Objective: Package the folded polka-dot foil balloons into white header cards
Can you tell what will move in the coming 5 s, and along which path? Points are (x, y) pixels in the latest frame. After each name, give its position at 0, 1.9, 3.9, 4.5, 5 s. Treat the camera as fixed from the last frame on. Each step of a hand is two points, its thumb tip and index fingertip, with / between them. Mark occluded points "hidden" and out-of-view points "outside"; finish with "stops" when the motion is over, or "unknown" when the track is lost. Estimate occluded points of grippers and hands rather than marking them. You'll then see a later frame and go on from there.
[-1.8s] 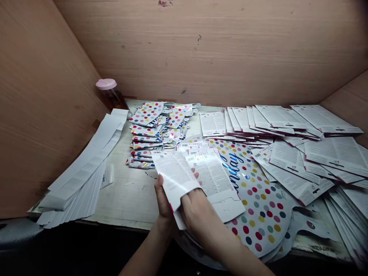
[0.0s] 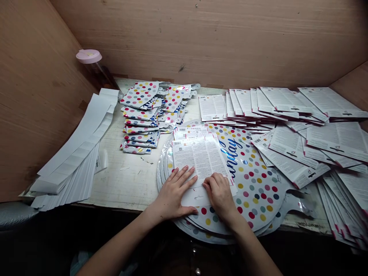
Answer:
white header card: (193, 169) (345, 99) (326, 94) stops
white header card: hidden (197, 161) (111, 186) (102, 152) (129, 156)
folded polka-dot foil balloon: (140, 94) (140, 94) (140, 91) (175, 159) (178, 164)
left hand: (198, 213)/(199, 177) (187, 161)/(180, 155) (70, 214)/(107, 158) (82, 161)/(116, 134) (115, 165)/(149, 138)
right hand: (205, 181)/(204, 185) (315, 106)/(315, 112) (130, 104)/(130, 98) (186, 170)/(162, 160) (181, 185)/(165, 171)

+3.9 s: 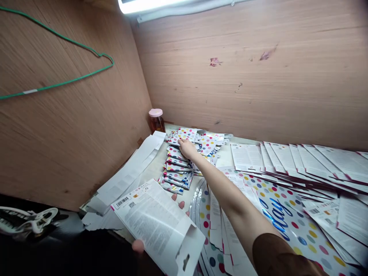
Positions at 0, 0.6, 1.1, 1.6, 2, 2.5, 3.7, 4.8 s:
white header card: (159, 226) (163, 191) (186, 203) (236, 237) (236, 225) (233, 224) (235, 227) (282, 191)
folded polka-dot foil balloon: (184, 136) (217, 212) (226, 223) hidden hidden hidden hidden hidden
left hand: (129, 247)/(155, 193) (152, 198)/(168, 174) (176, 210)/(193, 183) (221, 231)/(245, 225) (221, 235)/(232, 218) outside/(236, 237) outside/(235, 237) (244, 236)/(227, 213)
right hand: (175, 146)/(176, 141) (234, 233)/(211, 214) (228, 251)/(210, 226) (228, 256)/(213, 228) (258, 257)/(247, 249) (250, 252)/(244, 250) (254, 274)/outside (300, 211)/(303, 210)

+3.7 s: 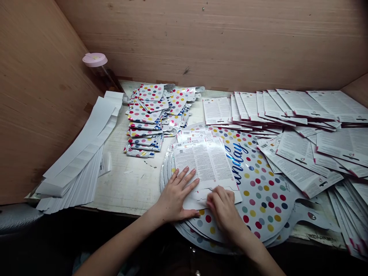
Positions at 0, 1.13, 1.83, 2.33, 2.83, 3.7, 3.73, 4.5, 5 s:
white header card: (194, 173) (234, 128) (346, 107) stops
white header card: hidden (209, 171) (198, 153) (165, 198) (149, 183) (122, 160) (122, 161) (148, 162) (183, 180)
folded polka-dot foil balloon: hidden hidden hidden hidden (148, 102) (173, 174) (175, 171) (192, 180) hidden
left hand: (200, 216)/(201, 180) (206, 178)/(194, 164) (191, 177)/(180, 167) unknown
right hand: (213, 200)/(211, 205) (252, 147)/(254, 147) (213, 183)/(203, 179) (196, 187)/(187, 183) (148, 106)/(153, 110) (186, 181)/(170, 176) (188, 180)/(172, 174) (198, 201)/(178, 187) unknown

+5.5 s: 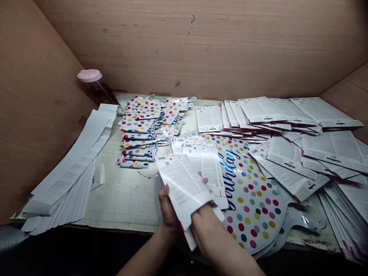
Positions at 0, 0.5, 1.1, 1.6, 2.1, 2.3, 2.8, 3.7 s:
white header card: (185, 190) (197, 186) (195, 185) (196, 187) (201, 192) (204, 192) (203, 185) (325, 113)
left hand: (172, 185)/(194, 176) (198, 210)/(206, 193) (202, 231)/(203, 192) (203, 236)/(203, 193) (199, 243)/(205, 201) (196, 240)/(202, 223) (195, 210)/(182, 207) (199, 171)/(192, 172)
right hand: (192, 222)/(177, 206) (213, 197)/(207, 195) (211, 201)/(208, 203) (211, 199)/(208, 202) (246, 253)/(252, 261) (214, 243)/(209, 227) (208, 212)/(218, 209) unknown

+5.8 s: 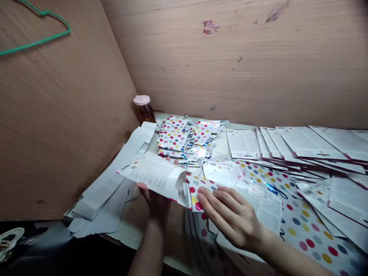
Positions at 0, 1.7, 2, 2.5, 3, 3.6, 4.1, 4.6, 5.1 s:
white header card: (155, 176) (257, 236) (251, 242) (253, 239) (254, 242) (262, 253) (265, 246) (288, 241) outside
left hand: (134, 183)/(164, 157) (230, 209)/(218, 183) (249, 252)/(255, 229) unknown
right hand: (214, 214)/(200, 202) outside (269, 261)/(263, 259) (274, 269)/(267, 269) (274, 269)/(268, 268) outside outside (315, 266)/(315, 267) outside

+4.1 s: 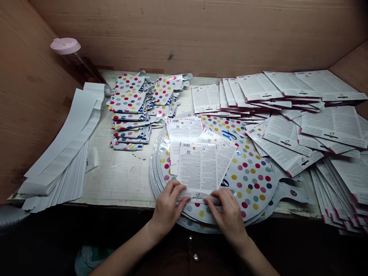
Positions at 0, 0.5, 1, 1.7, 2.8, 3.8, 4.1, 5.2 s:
white header card: (198, 169) (206, 156) (333, 78) (290, 60) stops
white header card: (223, 157) (223, 157) (223, 157) (172, 155) (17, 204) (88, 161) (100, 156) hidden
folded polka-dot foil balloon: (127, 101) (127, 101) (127, 101) (127, 101) (124, 103) (151, 173) (159, 178) (150, 195)
left hand: (188, 195)/(187, 188) (186, 181)/(173, 167) (191, 163)/(182, 165) (188, 183)/(187, 181) outside/(33, 165) (46, 173)/(98, 139) (64, 162)/(104, 135) unknown
right hand: (209, 198)/(211, 196) (234, 174)/(237, 176) (300, 100)/(311, 98) (205, 176)/(202, 170) (125, 120)/(125, 118) (166, 186)/(151, 172) (175, 183)/(161, 171) (168, 208)/(154, 187)

